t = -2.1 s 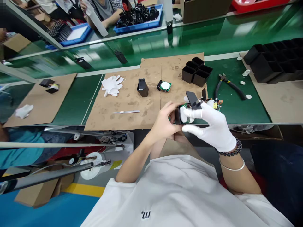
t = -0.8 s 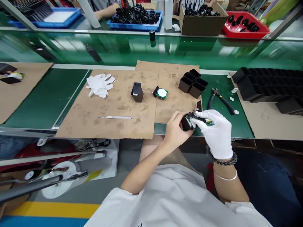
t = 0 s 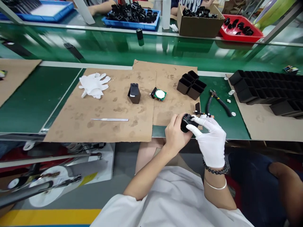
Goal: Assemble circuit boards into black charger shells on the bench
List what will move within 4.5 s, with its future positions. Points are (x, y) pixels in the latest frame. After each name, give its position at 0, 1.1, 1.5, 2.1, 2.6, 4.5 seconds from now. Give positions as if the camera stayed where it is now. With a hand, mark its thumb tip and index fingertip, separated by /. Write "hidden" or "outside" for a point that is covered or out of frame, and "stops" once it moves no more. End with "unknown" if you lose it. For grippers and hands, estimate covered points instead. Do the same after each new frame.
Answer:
black charger shell: (187, 123) (199, 117) (202, 115) (193, 114) (198, 113) (170, 44)
circuit board with plug cap: (290, 70) (290, 70) (290, 70) (290, 70) (290, 70) (218, 61)
left hand: (189, 127)/(186, 114) (177, 124)/(176, 112) (174, 119)/(172, 112) (174, 121)/(171, 118) (177, 124)/(173, 124) (178, 122)/(181, 126)
right hand: (188, 123)/(191, 116) (192, 123)/(195, 115) (193, 121)/(197, 113) (196, 113)/(198, 110) (200, 112)/(207, 114) (215, 67)/(213, 61)

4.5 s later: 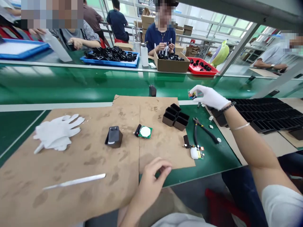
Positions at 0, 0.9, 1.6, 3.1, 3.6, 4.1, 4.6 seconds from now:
black charger shell: (169, 118) (147, 152) (157, 162) outside outside outside outside
circuit board with plug cap: (193, 95) hidden (197, 191) hidden hidden hidden hidden
left hand: (168, 165)/(173, 170) (146, 153)/(149, 151) (165, 183)/(157, 152) outside outside outside outside
right hand: (192, 100)/(190, 96) (164, 151)/(168, 146) (198, 169)/(186, 151) unknown

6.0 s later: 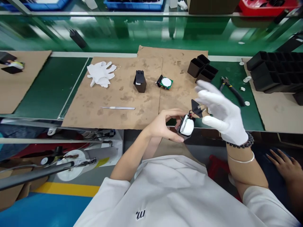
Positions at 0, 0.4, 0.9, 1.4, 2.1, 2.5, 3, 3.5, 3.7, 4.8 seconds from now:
black charger shell: (185, 127) (187, 132) (186, 106) (189, 102) (184, 104) (184, 104) (188, 103) (205, 94) (208, 96) (213, 94)
left hand: (186, 144)/(190, 120) (190, 149)/(190, 123) (189, 112)/(185, 101) (171, 113)/(170, 104) (168, 112)/(169, 109) (176, 113)/(176, 103) (167, 108)/(168, 103) (179, 117)/(178, 110) (173, 113)/(177, 110) (145, 135)/(157, 123)
right hand: (199, 121)/(199, 98) (197, 124)/(198, 114) (188, 102)/(192, 102) (190, 107)/(195, 97) (184, 108)/(185, 103) (183, 107)/(183, 103) (187, 107)/(189, 104) (210, 94)/(203, 93) (210, 94)/(206, 94) (213, 95)/(215, 90)

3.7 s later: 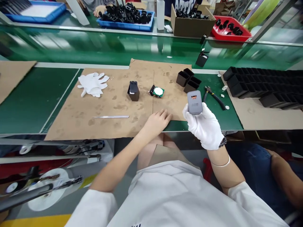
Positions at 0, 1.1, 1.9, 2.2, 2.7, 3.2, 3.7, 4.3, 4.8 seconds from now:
black charger shell: (195, 102) (205, 96) (185, 108) (184, 118) (183, 113) (182, 115) (174, 102) (184, 51) (170, 48)
left hand: (166, 119)/(169, 116) (141, 142)/(153, 129) (150, 131)/(154, 117) (154, 132)/(154, 118) (154, 132)/(154, 118) (155, 132)/(154, 117) (156, 131)/(153, 119) (153, 129)/(159, 115) (152, 127)/(158, 114)
right hand: (196, 100)/(193, 100) (199, 101)/(199, 97) (186, 116)/(184, 112) (189, 124)/(184, 115) (192, 117)/(175, 118) (193, 116)/(173, 121) (186, 103)/(176, 101) (182, 54)/(186, 52) (157, 89)/(159, 82)

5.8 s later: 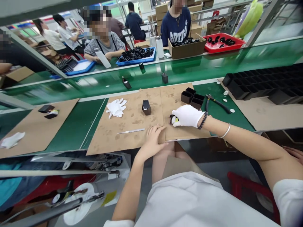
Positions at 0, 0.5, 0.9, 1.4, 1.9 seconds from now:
circuit board with plug cap: (175, 120) (180, 121) (223, 154) (223, 141) (210, 145)
black charger shell: (186, 97) (186, 97) (183, 101) (178, 118) (179, 119)
left hand: (166, 142)/(166, 127) (182, 100)/(182, 94) (183, 102)/(182, 103) (184, 129)/(175, 105) (185, 127)/(182, 114)
right hand: (175, 124)/(173, 119) (177, 123)/(173, 120) (235, 140)/(204, 124) (231, 132)/(224, 121) (213, 136)/(216, 122)

